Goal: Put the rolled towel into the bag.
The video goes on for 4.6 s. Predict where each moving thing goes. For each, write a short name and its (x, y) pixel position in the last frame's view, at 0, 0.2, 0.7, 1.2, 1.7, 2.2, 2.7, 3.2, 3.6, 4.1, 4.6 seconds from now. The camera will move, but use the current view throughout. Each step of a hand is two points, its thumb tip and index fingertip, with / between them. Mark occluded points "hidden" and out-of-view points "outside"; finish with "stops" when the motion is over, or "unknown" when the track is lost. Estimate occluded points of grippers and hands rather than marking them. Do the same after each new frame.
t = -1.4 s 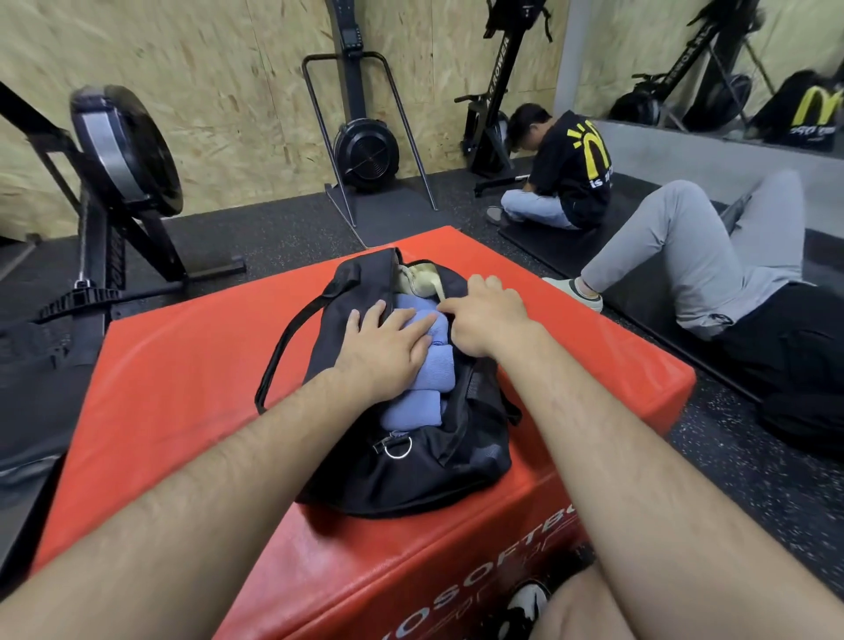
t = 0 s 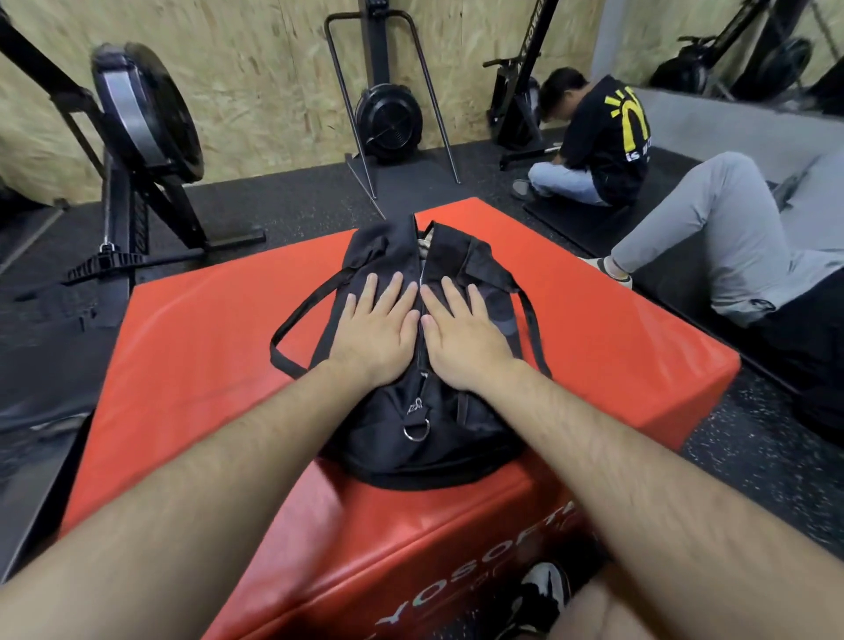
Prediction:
black duffel bag: (419, 356) (417, 359) (410, 371) (416, 376) (417, 382) (385, 404) (245, 393) (210, 402) (231, 401) (242, 405) (245, 389)
left hand: (409, 315)/(407, 283) (404, 315)/(403, 286) (384, 438)/(384, 445) (404, 453)/(396, 455) (419, 425)/(400, 422) (323, 377)/(331, 373) outside/(16, 363) (82, 312)/(95, 308) (181, 305)/(188, 304) (244, 285)/(253, 283) (304, 269)/(302, 271)
right hand: (427, 315)/(430, 293) (423, 319)/(420, 288) (422, 452)/(403, 438) (408, 478)/(406, 447) (427, 413)/(414, 418) (312, 352)/(326, 372) outside (103, 285)/(112, 293) (193, 275)/(209, 276) (273, 250)/(281, 250) (392, 227)/(397, 223)

